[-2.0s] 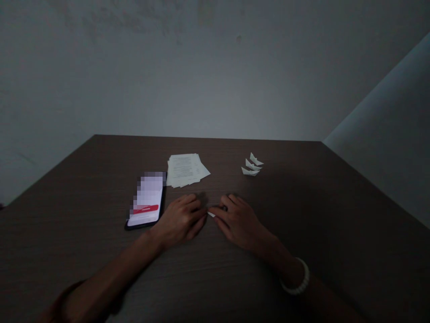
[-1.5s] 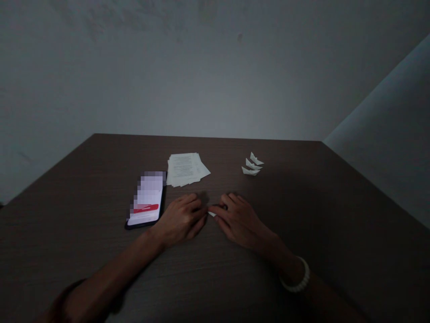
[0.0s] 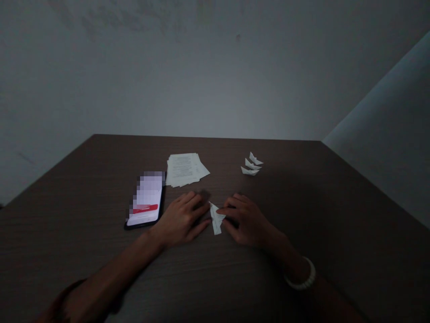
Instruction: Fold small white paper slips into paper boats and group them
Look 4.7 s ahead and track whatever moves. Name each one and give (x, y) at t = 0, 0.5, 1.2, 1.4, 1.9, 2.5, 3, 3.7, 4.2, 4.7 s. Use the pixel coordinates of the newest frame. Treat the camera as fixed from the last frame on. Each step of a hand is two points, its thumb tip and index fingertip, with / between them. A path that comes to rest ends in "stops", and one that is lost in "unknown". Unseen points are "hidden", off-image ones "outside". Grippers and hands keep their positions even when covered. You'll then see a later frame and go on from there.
small white folded paper slip: (217, 219) (217, 213) (217, 213) (218, 213) (219, 212) (218, 212) (219, 212) (218, 209) (216, 212) (216, 213)
left hand: (210, 222)/(212, 210) (213, 226)/(217, 219) (213, 222)/(216, 220) (213, 221)/(216, 220) (215, 222)/(215, 222) (212, 220)/(214, 221) (212, 220)/(215, 219) (209, 218)/(212, 218) (210, 217)/(213, 221) (210, 214)/(211, 219)
right hand: (225, 222)/(217, 216) (223, 223)/(218, 216) (223, 223)/(218, 214) (223, 221)/(218, 214) (224, 219)/(218, 214) (226, 222)/(218, 212) (224, 221)/(219, 214) (225, 214)/(224, 213) (224, 220)/(216, 220) (226, 222)/(212, 224)

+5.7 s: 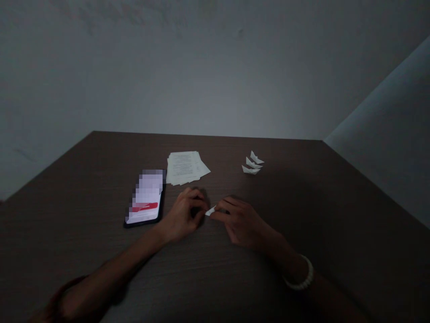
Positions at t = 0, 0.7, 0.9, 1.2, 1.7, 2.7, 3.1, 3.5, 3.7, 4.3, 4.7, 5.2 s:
small white folded paper slip: (212, 211) (213, 210) (211, 211) (212, 212) (219, 211) (220, 216) (219, 216) (219, 215) stops
right hand: (226, 222)/(210, 220) (225, 225)/(206, 217) (225, 224)/(208, 218) (228, 223)/(212, 221) (228, 215)/(219, 203) (232, 212)/(231, 210) (232, 214)/(226, 209) (230, 211)/(226, 210) (229, 209)/(225, 210) (232, 206)/(227, 210) stops

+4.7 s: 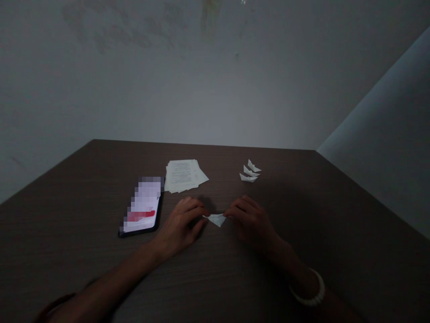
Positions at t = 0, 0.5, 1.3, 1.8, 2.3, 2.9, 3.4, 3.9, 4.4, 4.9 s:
small white folded paper slip: (217, 220) (217, 220) (218, 218) (218, 216) (217, 216) (217, 218) (209, 228) (213, 229) (212, 224) (213, 223)
right hand: (232, 212)/(226, 217) (232, 213)/(226, 217) (231, 215)/(224, 218) (232, 213)/(223, 215) (232, 215)/(222, 216) (224, 220)/(225, 224) (220, 220)/(220, 220) (217, 223)/(211, 219) (217, 221)/(212, 217) (221, 222)/(215, 220)

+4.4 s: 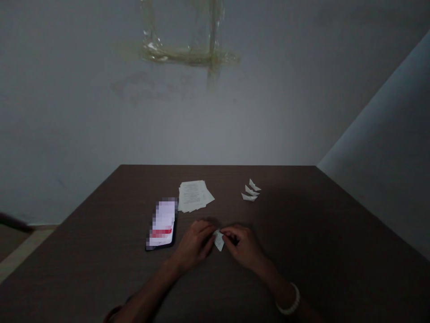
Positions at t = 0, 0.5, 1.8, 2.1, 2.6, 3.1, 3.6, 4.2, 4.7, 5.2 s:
left hand: (213, 237)/(219, 231) (213, 241)/(221, 237) (218, 244)/(221, 237) (218, 243)/(222, 235) (217, 242)/(221, 243) (217, 244)/(219, 244) (220, 247)/(222, 240) (218, 248)/(220, 248) (217, 245)/(222, 242) (219, 247)/(221, 240)
right hand: (224, 236)/(220, 233) (227, 238)/(222, 236) (224, 244)/(220, 232) (224, 242)/(219, 232) (226, 235)/(223, 233) (229, 237)/(220, 233) (233, 237)/(226, 235) (223, 238)/(228, 237) (223, 238)/(227, 234) (226, 238)/(224, 237)

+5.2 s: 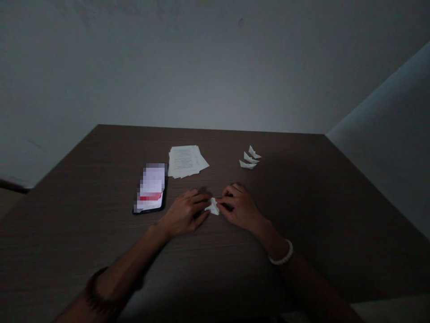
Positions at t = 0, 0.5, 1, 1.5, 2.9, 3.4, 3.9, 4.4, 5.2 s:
left hand: (209, 212)/(212, 206) (210, 215)/(212, 202) (210, 213)/(211, 201) (208, 211)/(215, 204) (208, 211)/(209, 201) (208, 212)/(206, 204) (209, 210)/(209, 203) (209, 203)/(209, 210) (212, 208)/(209, 211)

